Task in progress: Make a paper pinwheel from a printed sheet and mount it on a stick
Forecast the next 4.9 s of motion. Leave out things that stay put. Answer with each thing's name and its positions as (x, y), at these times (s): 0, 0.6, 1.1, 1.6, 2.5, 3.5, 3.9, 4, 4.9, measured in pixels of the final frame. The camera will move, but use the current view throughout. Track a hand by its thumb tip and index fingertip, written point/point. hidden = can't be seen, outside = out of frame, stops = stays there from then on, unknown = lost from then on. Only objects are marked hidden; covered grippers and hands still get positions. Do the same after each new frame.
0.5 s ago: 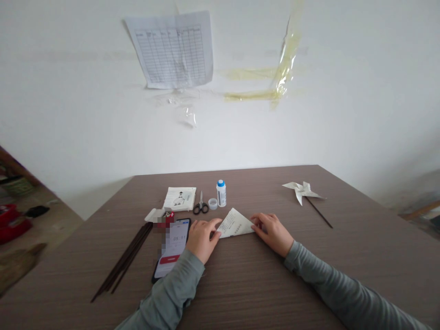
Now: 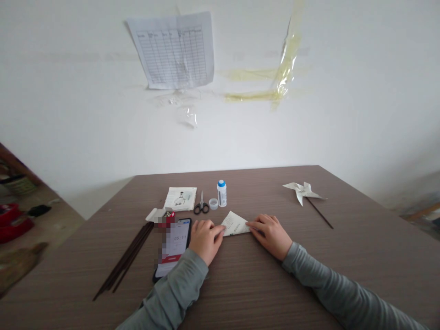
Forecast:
left hand: (219, 231)/(226, 229) (219, 231)/(225, 228) (218, 230)/(224, 227) (217, 230)/(223, 226) (222, 232)/(231, 222) (228, 234)/(229, 221) stops
right hand: (251, 227)/(243, 226) (250, 227)/(242, 226) (249, 226)/(241, 224) (250, 226)/(241, 223) (247, 228)/(241, 224) (240, 231)/(243, 221) (251, 231)/(249, 212) (253, 231)/(250, 212) (267, 228)/(251, 216)

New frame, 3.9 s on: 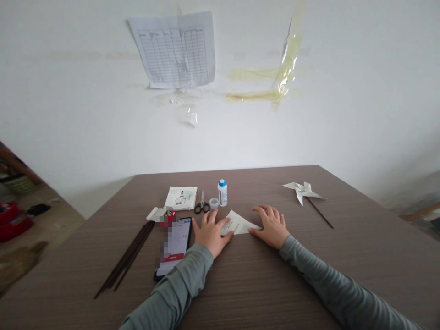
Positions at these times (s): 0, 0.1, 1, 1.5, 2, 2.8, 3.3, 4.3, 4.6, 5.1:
left hand: (229, 232)/(229, 220) (229, 232)/(229, 220) (228, 233)/(229, 219) (231, 232)/(230, 220) (229, 233)/(229, 218) (206, 237)/(214, 223) (217, 228)/(222, 216) (230, 237)/(229, 225) stops
right hand: (251, 229)/(250, 211) (254, 229)/(251, 211) (268, 227)/(252, 215) (239, 231)/(238, 215) (239, 232)/(236, 216) (240, 231)/(237, 217) (240, 231)/(236, 218) (241, 233)/(238, 217) (251, 233)/(245, 215) (266, 233)/(250, 215)

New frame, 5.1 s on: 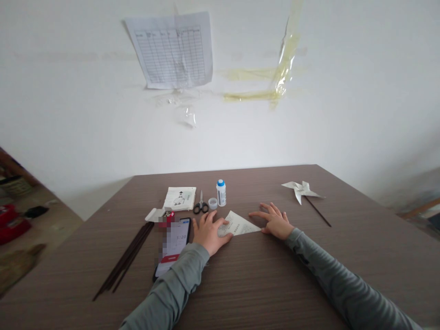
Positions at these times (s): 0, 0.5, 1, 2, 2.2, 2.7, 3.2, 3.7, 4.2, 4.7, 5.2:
left hand: (229, 236)/(227, 224) (227, 236)/(227, 224) (232, 233)/(229, 224) (214, 237)/(221, 225) (209, 237)/(217, 228) (208, 237)/(218, 227) (218, 233)/(223, 221) (230, 232)/(228, 222) (226, 234)/(226, 219) (217, 235)/(221, 221) (208, 237)/(214, 226)
right hand: (265, 232)/(248, 214) (258, 226)/(243, 218) (238, 232)/(236, 220) (252, 232)/(245, 221) (253, 232)/(246, 221) (260, 231)/(248, 221) (244, 229)/(240, 217) (237, 232)/(234, 220) (242, 232)/(236, 219) (252, 230)/(244, 219) (258, 229)/(248, 219)

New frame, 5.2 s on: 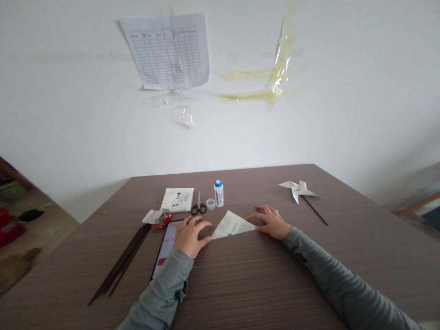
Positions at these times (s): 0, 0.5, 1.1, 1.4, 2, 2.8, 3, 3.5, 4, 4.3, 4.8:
square printed paper sheet: (232, 225) (231, 225) (231, 223) (231, 223) (232, 222) (235, 228) (236, 235) (236, 236) (233, 229) stops
left hand: (205, 238)/(211, 226) (206, 237)/(213, 226) (214, 235)/(218, 226) (214, 235)/(218, 227) (214, 235)/(219, 226) (215, 233)/(218, 234) (215, 241)/(218, 233) (214, 240)/(224, 226) (224, 243)/(230, 233) (230, 250)/(232, 234) (232, 253)/(233, 232)
right hand: (255, 230)/(245, 219) (258, 222)/(247, 219) (248, 225)/(243, 222) (249, 225)/(243, 223) (251, 223)/(246, 223) (248, 226)/(251, 230) (250, 230)/(247, 229) (252, 228)/(244, 224) (246, 231)/(239, 228) (249, 230)/(237, 227) (246, 236)/(238, 230)

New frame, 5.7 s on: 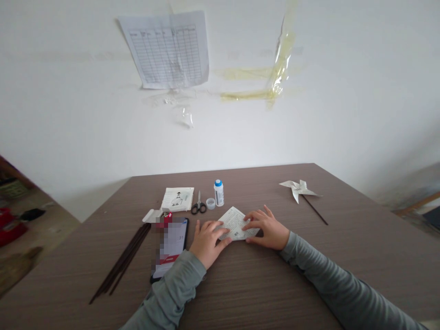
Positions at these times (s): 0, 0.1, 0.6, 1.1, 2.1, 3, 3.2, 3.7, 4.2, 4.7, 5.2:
left hand: (227, 236)/(229, 234) (228, 237)/(228, 234) (220, 231)/(229, 220) (220, 233)/(229, 229) (220, 231)/(228, 226) (220, 230)/(228, 225) (221, 230)/(228, 225) (219, 230)/(227, 225) (225, 224)/(228, 224) (230, 223)/(236, 219) (231, 221)/(237, 213)
right hand: (244, 241)/(240, 233) (244, 235)/(242, 235) (243, 222)/(248, 227) (246, 226)/(244, 224) (248, 227)/(243, 226) (247, 225)/(242, 224) stops

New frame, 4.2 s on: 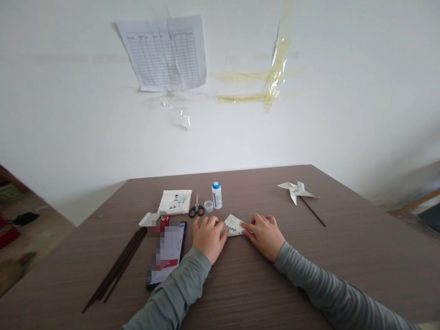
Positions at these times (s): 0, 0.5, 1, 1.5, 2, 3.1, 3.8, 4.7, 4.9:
left hand: (223, 228)/(226, 227) (228, 227)/(234, 222) (228, 225)/(235, 216) (229, 224)/(235, 216) (227, 225)/(231, 217) (228, 224)/(232, 215) (227, 224)/(231, 213) (229, 226)/(233, 217) (231, 230)/(233, 217)

